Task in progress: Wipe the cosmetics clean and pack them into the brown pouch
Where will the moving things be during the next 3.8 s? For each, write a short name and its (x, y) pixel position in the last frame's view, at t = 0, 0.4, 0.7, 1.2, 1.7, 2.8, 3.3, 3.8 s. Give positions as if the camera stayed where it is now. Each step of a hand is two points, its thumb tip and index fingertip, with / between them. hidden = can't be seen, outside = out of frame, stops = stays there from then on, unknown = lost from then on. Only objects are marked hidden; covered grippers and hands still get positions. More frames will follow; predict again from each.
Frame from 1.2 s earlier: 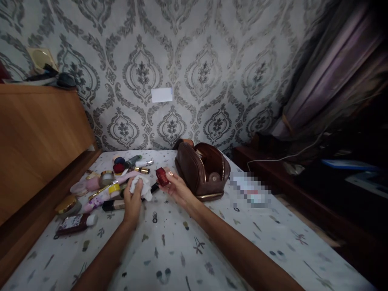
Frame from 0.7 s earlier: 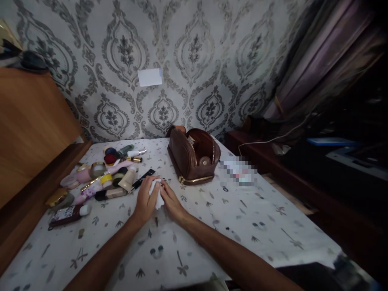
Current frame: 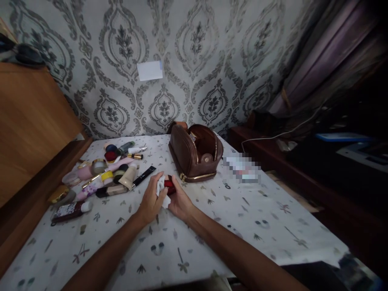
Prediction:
red cream jar with rose-gold lid: (169, 186) (161, 193) (167, 183) (162, 192) (168, 189) (162, 191) (165, 184) (158, 193)
white wet wipe: (162, 192) (150, 190) (155, 188) (151, 187) (159, 190) (153, 184) (152, 186) (146, 186)
left hand: (165, 186)/(163, 173) (153, 175)/(154, 179) (157, 178)/(159, 174) (152, 175)/(156, 174) (163, 186)/(164, 176) (157, 181)/(158, 178) (153, 178)/(157, 173) (147, 172)/(152, 174)
right hand: (170, 173)/(161, 178) (162, 180)/(157, 185) (172, 172)/(165, 177) (166, 176)/(159, 186) (169, 174)/(162, 181) (163, 183)/(158, 184) (173, 174)/(163, 177) (163, 180)/(155, 186)

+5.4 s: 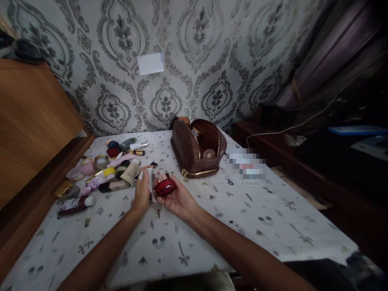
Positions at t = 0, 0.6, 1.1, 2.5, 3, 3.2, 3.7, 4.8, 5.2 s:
red cream jar with rose-gold lid: (164, 185) (158, 187) (160, 190) (163, 176) (162, 174) (162, 178) (166, 178) (170, 188) (174, 186)
white wet wipe: hidden (145, 174) (151, 177) (153, 183) (159, 194) hidden hidden (163, 185) (166, 191)
right hand: (169, 173)/(160, 177) (164, 177)/(157, 179) (163, 177)/(156, 181) (166, 177)/(167, 175) (160, 183)/(166, 167) (161, 182)/(164, 167) (157, 190)/(166, 167) (162, 193)/(163, 186) (165, 189)/(167, 188)

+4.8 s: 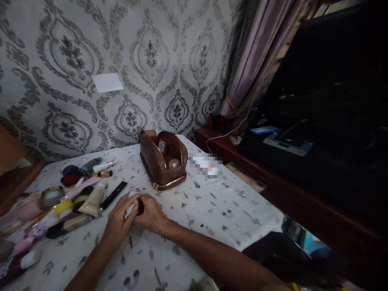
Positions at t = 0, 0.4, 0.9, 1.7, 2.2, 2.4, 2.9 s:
red cream jar with rose-gold lid: (139, 207) (144, 203) (143, 198) (139, 199) (134, 210) (128, 215) (135, 195)
white wet wipe: (131, 206) (134, 213) (131, 203) (129, 204) (126, 216) (115, 223) (131, 212)
left hand: (137, 205)/(141, 196) (138, 212)/(144, 199) (133, 205)/(136, 188) (135, 205)/(135, 189) (130, 197)/(130, 195) (122, 195)/(120, 195) (127, 196)/(132, 195)
right hand: (131, 216)/(133, 207) (135, 210)/(137, 208) (128, 208)/(135, 199) (134, 209)/(133, 194) (134, 215)/(127, 199) (132, 223)/(121, 204) (128, 201)/(134, 191)

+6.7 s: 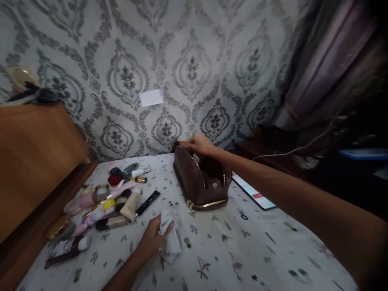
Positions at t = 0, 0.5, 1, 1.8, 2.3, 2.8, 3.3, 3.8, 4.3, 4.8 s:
white wet wipe: (170, 238) (165, 233) (107, 177) (108, 181) (107, 177) (165, 221) (156, 227) (156, 221) (155, 215) (168, 231)
frosted glass jar with gold lid: (102, 192) (102, 192) hidden hidden hidden hidden (164, 232) (162, 222) (158, 222) (162, 226)
left hand: (174, 221)/(172, 225) (170, 222)/(169, 227) (113, 179)/(115, 179) (111, 186)/(107, 183) (109, 184)/(110, 177) (171, 223)/(171, 219) (155, 218)/(149, 197) unknown

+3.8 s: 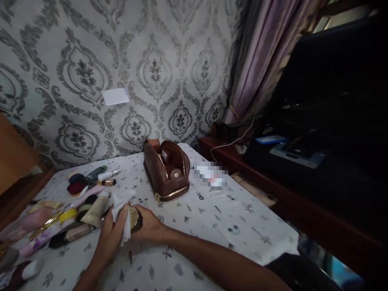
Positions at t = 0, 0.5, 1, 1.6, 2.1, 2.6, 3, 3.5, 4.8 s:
white wet wipe: (122, 217) (121, 210) (134, 222) (124, 223) (130, 217) (127, 221) (128, 221) (127, 217) (129, 218)
frosted glass jar with gold lid: (135, 219) (130, 220) (134, 222) (131, 215) (137, 210) (140, 209) (140, 210) (138, 210) (142, 200)
right hand: (123, 244)/(125, 215) (124, 248)/(125, 215) (124, 243)/(124, 224) (125, 243)/(127, 213) (134, 229)/(131, 207) (133, 228)/(129, 206) (130, 231)/(129, 206) (129, 231)/(128, 211) (144, 192)/(137, 196)

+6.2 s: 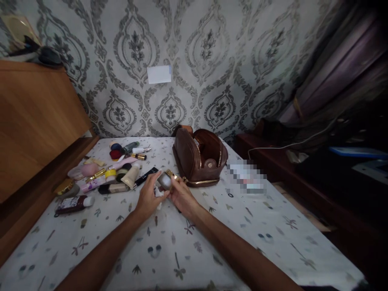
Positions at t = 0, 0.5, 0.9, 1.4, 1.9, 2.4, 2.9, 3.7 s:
white wet wipe: (159, 192) (162, 200) (155, 195) (159, 197) (154, 194) stops
frosted glass jar with gold lid: (166, 180) (163, 181) (162, 189) (168, 188) (163, 193) (163, 192) (165, 192) (164, 188)
left hand: (166, 189)/(162, 172) (168, 193)/(167, 197) (154, 176)/(154, 179) (162, 182)/(164, 178) (155, 177)/(158, 180) (156, 178)/(161, 182) stops
right hand: (173, 174)/(169, 175) (169, 182)/(169, 183) (167, 186)/(164, 183) (171, 180)/(164, 182) (167, 184)/(159, 185) (168, 182)/(160, 184) (170, 182)/(160, 184) (166, 189)/(165, 184)

